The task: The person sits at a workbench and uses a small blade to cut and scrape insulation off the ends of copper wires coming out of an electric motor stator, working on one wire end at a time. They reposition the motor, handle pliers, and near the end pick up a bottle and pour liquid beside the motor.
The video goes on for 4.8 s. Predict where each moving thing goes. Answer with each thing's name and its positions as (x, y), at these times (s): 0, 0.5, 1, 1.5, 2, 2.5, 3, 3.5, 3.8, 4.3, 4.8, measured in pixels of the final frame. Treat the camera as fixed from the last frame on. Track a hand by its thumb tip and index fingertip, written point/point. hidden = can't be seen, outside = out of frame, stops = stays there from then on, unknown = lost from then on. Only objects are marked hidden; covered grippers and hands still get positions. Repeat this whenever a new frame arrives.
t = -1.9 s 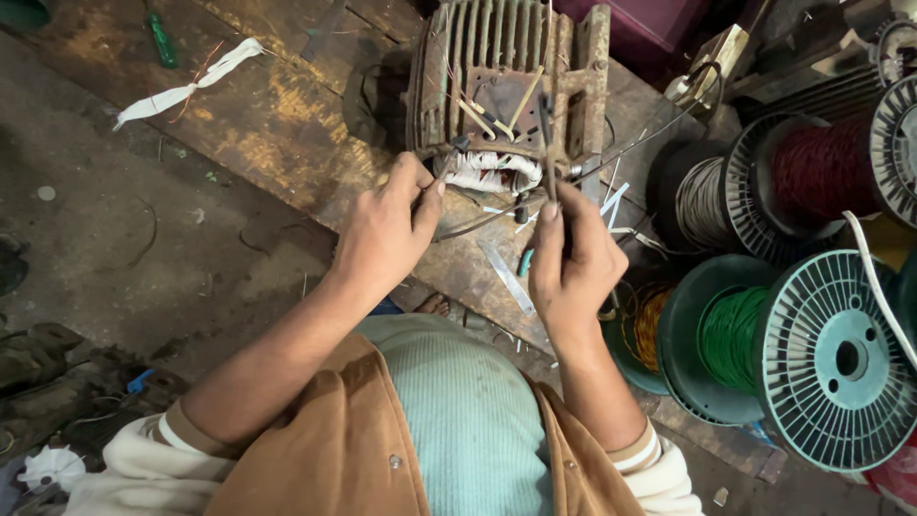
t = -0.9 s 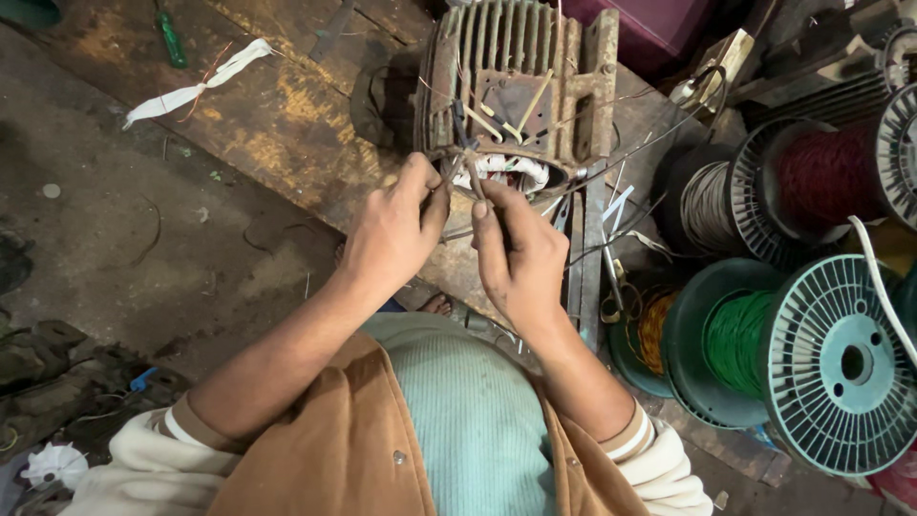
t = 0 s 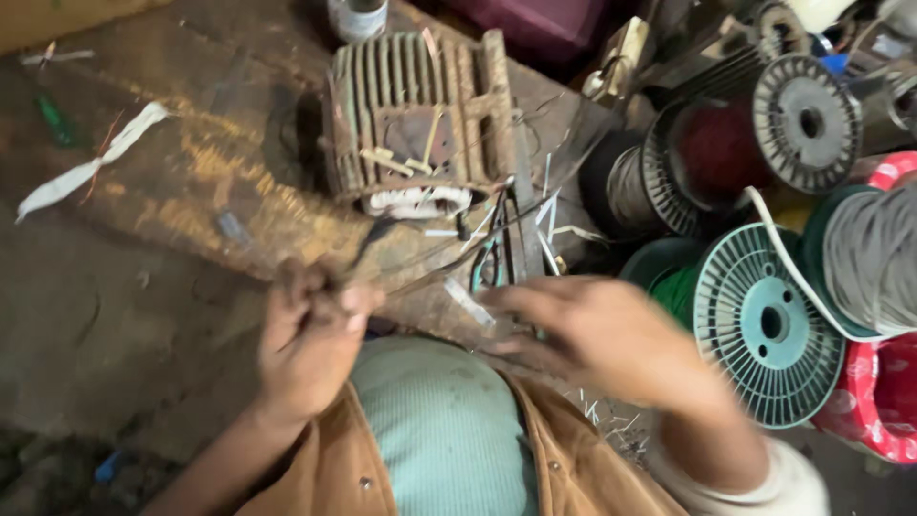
dark power cable with white plug: (480, 244) (482, 218) (565, 179) (547, 150) (444, 217) (161, 261) outside (190, 192) (186, 100) stops
camouflage cloth rag: (295, 141) (295, 141) (295, 141) (295, 141) (295, 141) (295, 141) (295, 141) (295, 141) (295, 141) (295, 141) (305, 180)
left hand: (334, 316)/(308, 309) (249, 279)/(251, 279) unknown
right hand: (517, 340)/(503, 288) (588, 39)/(592, 22) (578, 67)/(582, 69) (540, 11)/(542, 4) unknown

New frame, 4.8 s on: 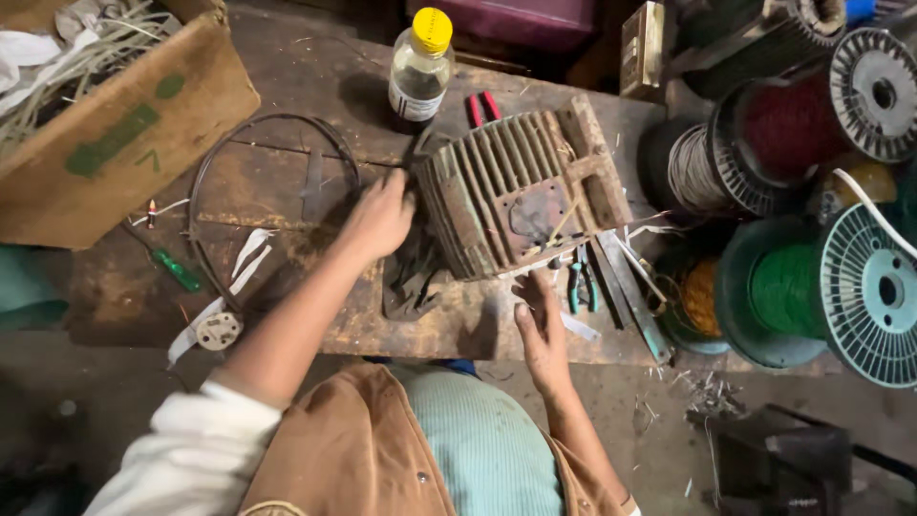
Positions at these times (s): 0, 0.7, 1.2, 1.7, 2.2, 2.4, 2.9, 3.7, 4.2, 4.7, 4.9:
ribbed electric motor stator: (519, 193) (524, 193) (525, 191) (528, 224) (503, 309) (503, 317) (493, 303) stops
camouflage cloth rag: (415, 265) (416, 290) (416, 290) (416, 290) (416, 290) (416, 290) (453, 200) (275, 327) (152, 139) (222, 200) (222, 200)
clear plastic bottle of dark liquid: (420, 77) (420, 77) (420, 77) (420, 77) (420, 77) (420, 77) (420, 77) (420, 77) (420, 77) (408, 69) (344, 71)
yellow bottle cap: (431, 29) (431, 29) (431, 29) (431, 29) (431, 29) (431, 29) (431, 29) (431, 29) (431, 29) (415, 23) (336, 20)
left hand: (412, 184)/(405, 178) (466, 225)/(427, 165) (471, 176)/(437, 124) (482, 169)/(464, 129) (427, 251)/(423, 226) (437, 195)/(431, 167) (438, 197)/(431, 180) (218, 289)/(216, 288) (289, 192)/(233, 162) (434, 95)/(369, 39) (385, 96)/(293, 47)
right hand: (520, 308)/(534, 273) (637, 256)/(620, 239) (612, 192)/(587, 173) (601, 263)/(585, 238) (549, 362)/(553, 341) (582, 355)/(564, 337) (593, 310)/(607, 288) (572, 299)/(592, 301) (576, 307)/(598, 285) (578, 312)/(601, 290) (579, 324)/(599, 290)

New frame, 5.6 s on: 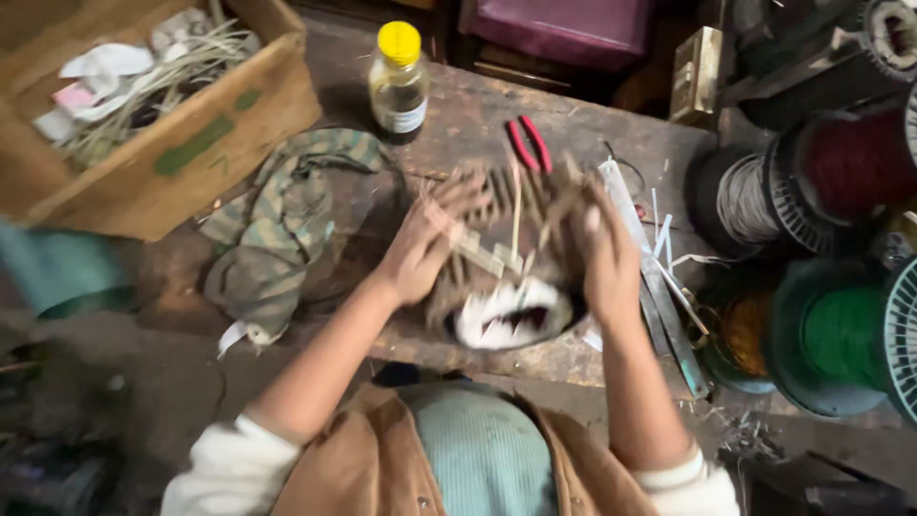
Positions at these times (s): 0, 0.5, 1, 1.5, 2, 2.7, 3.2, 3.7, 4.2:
ribbed electric motor stator: (509, 258) (490, 178) stops
clear plastic bottle of dark liquid: (400, 93) (400, 93) (389, 82) (481, 327) (684, 418) (630, 327) (562, 339) (543, 381) (536, 370)
yellow bottle cap: (398, 42) (398, 42) (373, 40) (420, 326) (733, 480) (654, 412) (589, 318) (576, 378) (559, 362)
left hand: (461, 228)/(486, 199) (413, 121)/(427, 119) (425, 78)/(359, 8) (500, 391)/(468, 284) outside/(772, 505) (693, 428)/(679, 410) (621, 333)/(603, 313) (605, 392)/(595, 375) (586, 386)/(580, 364)
right hand: (593, 220)/(592, 187) (512, 71)/(519, 74) (540, 46)/(541, 63) (570, 302)/(529, 269) (676, 391)/(671, 332) (623, 353)/(615, 314) (587, 327)/(534, 334) (583, 356)/(537, 340) (585, 358)/(536, 331)

